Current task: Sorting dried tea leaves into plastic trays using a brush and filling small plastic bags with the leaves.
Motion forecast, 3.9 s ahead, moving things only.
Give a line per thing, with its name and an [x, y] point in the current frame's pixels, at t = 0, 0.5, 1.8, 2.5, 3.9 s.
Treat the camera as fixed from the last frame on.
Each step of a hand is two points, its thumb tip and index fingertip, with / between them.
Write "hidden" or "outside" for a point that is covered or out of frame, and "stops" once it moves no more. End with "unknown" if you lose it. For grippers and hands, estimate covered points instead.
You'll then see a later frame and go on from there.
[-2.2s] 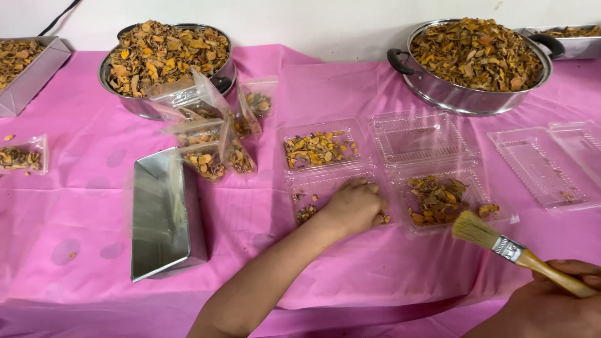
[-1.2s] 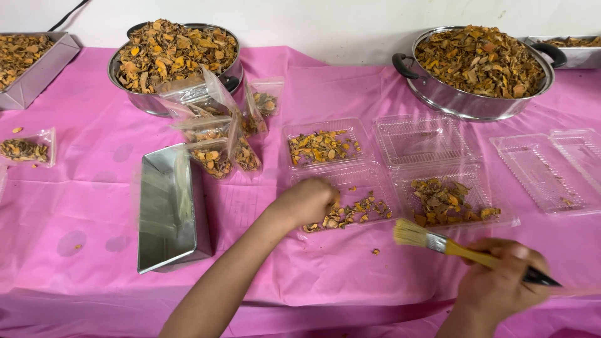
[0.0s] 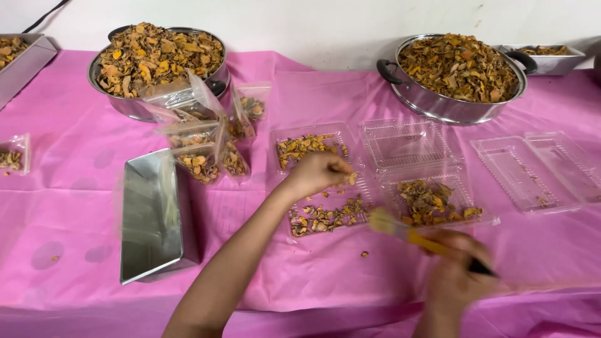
yellow-handled paintbrush: [424, 242] [494, 265] [490, 256] [480, 259] [456, 239]
left hand: [351, 178]/[353, 173] [402, 185]/[421, 182] [413, 181]/[421, 179] [329, 214]/[332, 221] [346, 185]/[349, 180]
right hand: [456, 238]/[442, 238] [579, 294]/[542, 281] [572, 293]/[529, 273] [564, 294]/[523, 275] [505, 246]/[482, 243]

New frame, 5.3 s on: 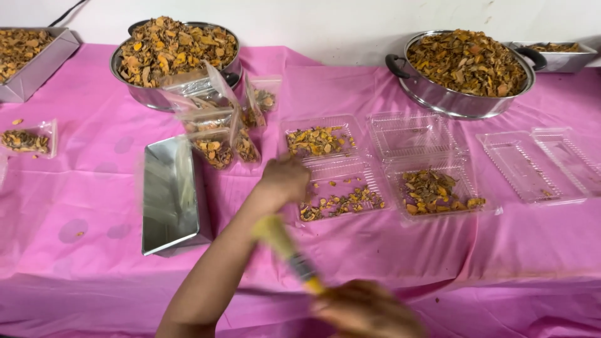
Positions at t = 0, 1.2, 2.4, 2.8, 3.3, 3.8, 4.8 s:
yellow-handled paintbrush: [308, 276] [364, 207] [484, 223] [458, 217] [395, 200] [374, 213] [377, 203]
left hand: [307, 202]/[303, 189] [336, 167]/[339, 164] [376, 182]/[387, 177] [346, 200]/[346, 199] [344, 177]/[354, 167] [340, 174]/[351, 163] [335, 171]/[344, 159]
right hand: [359, 332]/[343, 292] [380, 219]/[374, 207] [520, 245]/[506, 241] [486, 236]/[477, 229] [405, 223]/[398, 214] [385, 223]/[379, 215] [388, 213]/[380, 206]

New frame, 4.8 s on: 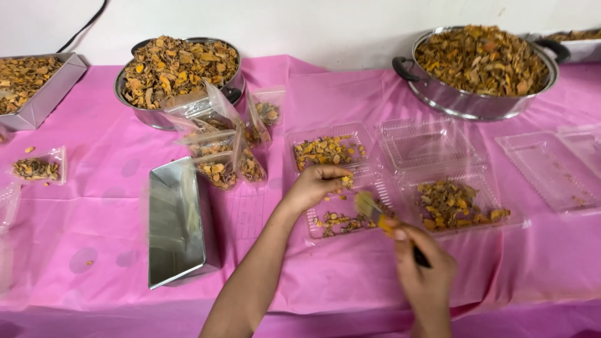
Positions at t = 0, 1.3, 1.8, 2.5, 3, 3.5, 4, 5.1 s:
yellow-handled paintbrush: [389, 225] [499, 251] [388, 229] [394, 237] [544, 273] [413, 235] [409, 236] [416, 248]
left hand: [344, 186]/[352, 174] [352, 220]/[359, 212] [362, 200]/[367, 192] [356, 196]/[364, 184] [416, 196]/[456, 185] [333, 213]/[327, 209] [334, 230]/[333, 220] [333, 224]/[339, 229]
right hand: [401, 237]/[393, 228] [543, 269]/[523, 265] [412, 249]/[404, 237] [409, 251]/[402, 239] outside/[573, 307] [428, 251]/[421, 239] [418, 245]/[415, 233] [432, 258]/[423, 247]

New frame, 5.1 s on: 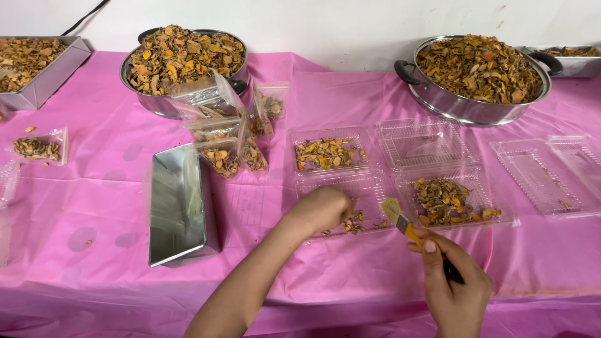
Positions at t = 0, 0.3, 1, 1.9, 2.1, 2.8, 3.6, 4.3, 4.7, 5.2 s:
yellow-handled paintbrush: [413, 235] [379, 222] [381, 222] [535, 271] [498, 257] [381, 212] [396, 213] [389, 212] [491, 264] [523, 281]
left hand: [332, 213]/[337, 219] [359, 188]/[360, 184] [349, 179]/[355, 171] [403, 190]/[426, 183] [365, 223]/[369, 210] [345, 225]/[362, 223] [356, 183]/[361, 175] [349, 185]/[354, 167] [395, 183]/[403, 177] [402, 178]/[409, 175]
right hand: [429, 243]/[420, 234] [394, 242]/[387, 228] [391, 236]/[386, 226] [578, 313]/[549, 286] [539, 293]/[507, 269] [388, 231]/[381, 220] [407, 239]/[396, 230] [397, 238]/[388, 232] [517, 292]/[498, 268] [560, 324]/[536, 295]

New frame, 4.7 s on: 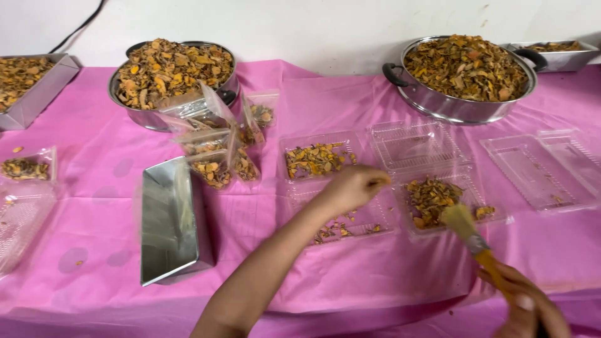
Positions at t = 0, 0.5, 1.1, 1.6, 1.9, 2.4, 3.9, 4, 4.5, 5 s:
yellow-handled paintbrush: [487, 262] [520, 277] [408, 219] [382, 217] [380, 215] [383, 216] [391, 206] [392, 208] [372, 216] [395, 232]
left hand: [387, 185]/[395, 179] [393, 180]/[401, 177] [342, 234]/[349, 208] [324, 223]/[324, 213] [320, 242]/[316, 222] [343, 222]/[348, 203] [348, 190]/[354, 189] [351, 186]/[357, 177] [346, 185]/[350, 174] [343, 181]/[349, 170]
right hand: [514, 289]/[495, 266] [559, 318]/[534, 291] [444, 247]/[430, 238] [406, 221]/[394, 222] [397, 222]/[389, 219] [402, 220]/[393, 220] [398, 228]/[390, 217] [400, 234]/[391, 224] [384, 244]/[373, 237] [416, 252]/[398, 248]

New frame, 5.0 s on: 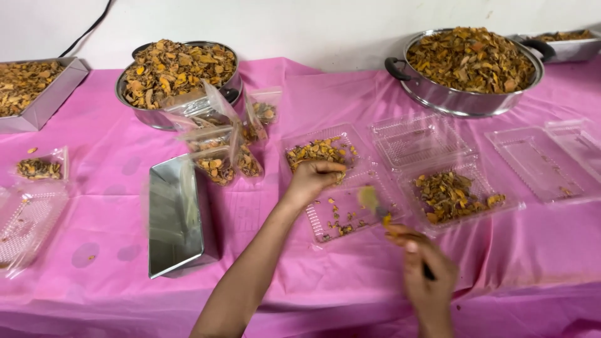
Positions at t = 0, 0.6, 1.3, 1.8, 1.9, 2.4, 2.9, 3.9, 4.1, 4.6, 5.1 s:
yellow-handled paintbrush: [391, 225] [581, 284] [404, 205] [394, 193] [385, 192] [382, 195] [377, 196] stops
left hand: [341, 177]/[347, 165] [436, 181]/[450, 184] [368, 224]/[373, 214] [355, 198]/[353, 195] [364, 193]/[362, 190] [332, 217]/[333, 216] [339, 222]/[338, 222] [316, 223]/[313, 217] [312, 205]/[308, 199] [319, 219]/[323, 200] [328, 230]/[333, 227]
right hand: [411, 245]/[394, 241] outside/[599, 326] [434, 235]/[423, 227] [414, 211]/[396, 205] [403, 211]/[389, 204] [390, 213]/[379, 208] [380, 215]/[371, 210] stops

